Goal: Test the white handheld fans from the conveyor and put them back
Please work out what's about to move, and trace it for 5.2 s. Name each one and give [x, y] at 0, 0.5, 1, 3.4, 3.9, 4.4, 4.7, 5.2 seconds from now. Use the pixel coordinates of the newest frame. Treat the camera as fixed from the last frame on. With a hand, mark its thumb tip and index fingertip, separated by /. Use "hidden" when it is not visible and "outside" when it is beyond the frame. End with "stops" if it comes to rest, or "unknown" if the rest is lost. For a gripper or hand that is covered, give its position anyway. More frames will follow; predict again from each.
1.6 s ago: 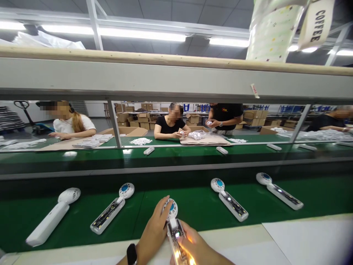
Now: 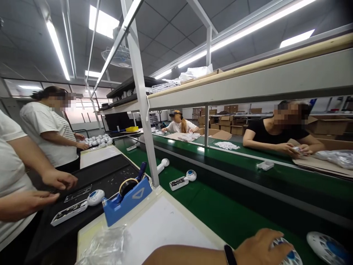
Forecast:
white handheld fan: [287, 254] outside outside [241, 200] stops
white handheld fan: [330, 250] [330, 250] [330, 250] [284, 246] [285, 250] [296, 261] outside outside
left hand: outside/[297, 247] [272, 251]/[299, 243] [284, 249]/[276, 218] outside/[284, 249] outside/[279, 247] outside/[293, 251] outside/[308, 256] outside/[309, 257]
right hand: [235, 237]/[231, 216] outside outside unknown

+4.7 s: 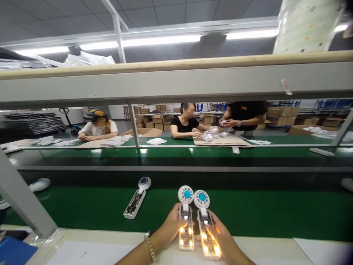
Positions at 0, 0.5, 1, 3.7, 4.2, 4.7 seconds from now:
white handheld fan: [186, 218] [189, 218] [190, 217] [163, 224] [169, 200] [169, 200]
white handheld fan: [206, 224] [210, 223] [211, 224] [193, 219] [219, 195] [219, 195]
left hand: [192, 221]/[189, 207] [193, 220]/[190, 207] [193, 223]/[190, 207] [173, 199]/[173, 201] [190, 223]/[197, 215] [191, 229]/[198, 231]
right hand: [206, 219]/[203, 210] [207, 219]/[206, 209] [207, 222]/[206, 209] [211, 208]/[207, 207] [223, 225]/[217, 232] [214, 235]/[207, 242]

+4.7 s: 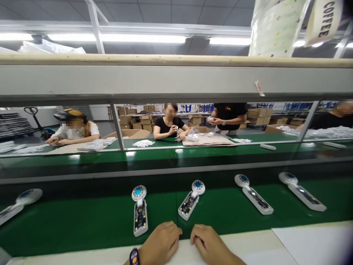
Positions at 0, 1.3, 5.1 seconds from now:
white handheld fan: [254, 194] [254, 194] [179, 232]
left hand: [176, 236]/[184, 237] [175, 237]/[183, 237] [166, 224]/[178, 208]
right hand: [200, 238]/[192, 247] [200, 238]/[192, 246] [185, 252]/[172, 235]

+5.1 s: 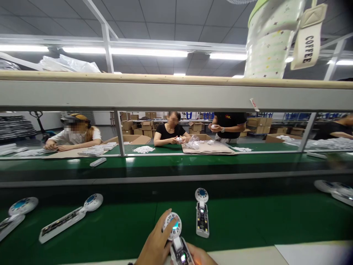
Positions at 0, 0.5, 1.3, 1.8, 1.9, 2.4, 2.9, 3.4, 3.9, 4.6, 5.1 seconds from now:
white handheld fan: [178, 244] [178, 246] [179, 246] [186, 239] [190, 238] [191, 239] [191, 239] [195, 214] [165, 206] stops
white handheld fan: [202, 212] [202, 212] [202, 212] [164, 211] [162, 211] [157, 212] [158, 210] [161, 209] [190, 240] [177, 245] [177, 246]
left hand: [164, 236]/[177, 219] [166, 236]/[177, 219] [170, 235]/[178, 219] [164, 224]/[159, 206] [161, 225]/[158, 207] [160, 217]/[154, 208] [155, 212]/[153, 208] [160, 212]/[158, 207] outside/[188, 242] [171, 237]/[181, 224] [168, 237]/[180, 223]
right hand: outside/[171, 248] outside/[170, 244] outside/[172, 247] [191, 248]/[182, 236] [192, 239]/[185, 234] [193, 236]/[187, 232] [192, 235]/[187, 231] [196, 222]/[205, 209] [189, 246]/[186, 231] unknown

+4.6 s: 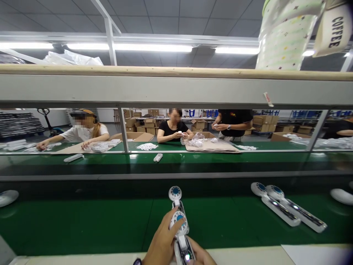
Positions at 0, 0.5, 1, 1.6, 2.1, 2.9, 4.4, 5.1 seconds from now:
white handheld fan: [182, 241] [182, 242] [181, 243] [182, 244] [182, 245] [182, 244] [140, 207] [140, 207]
white handheld fan: [275, 204] [275, 204] [275, 204] [275, 204] [275, 204] [275, 204] [275, 204] [171, 207]
white handheld fan: [295, 208] [295, 208] [295, 208] [295, 208] [295, 208] [295, 208] [201, 209] [186, 211]
left hand: [175, 233]/[185, 221] [172, 233]/[184, 220] [169, 234]/[183, 218] [169, 238]/[183, 218] [169, 237]/[183, 218] [170, 238]/[183, 218] [171, 229]/[177, 215] [171, 218]/[173, 218]

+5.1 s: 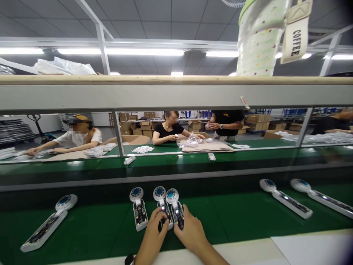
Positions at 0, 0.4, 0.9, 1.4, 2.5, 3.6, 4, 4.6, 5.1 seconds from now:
white handheld fan: [164, 207] [154, 207] [152, 205] [156, 208] [161, 224] [163, 223] [163, 224] [161, 225] [160, 224]
white handheld fan: [176, 208] [189, 199] [194, 212] [191, 223] [184, 226] [184, 225] [185, 226] [183, 227] [182, 226]
left hand: [166, 219]/[169, 219] [159, 214]/[154, 207] [158, 217]/[156, 201] [156, 208]/[157, 207] [169, 229]/[170, 217] [173, 228]/[174, 218] [172, 229]/[173, 217] [171, 234]/[172, 218] [169, 234]/[171, 214]
right hand: [179, 222]/[182, 204] [188, 206]/[187, 203] [196, 211]/[193, 210] [192, 215]/[192, 210] [186, 225]/[188, 217] [188, 226]/[184, 215] [187, 227]/[187, 215] [186, 232]/[185, 214] [185, 237]/[184, 214]

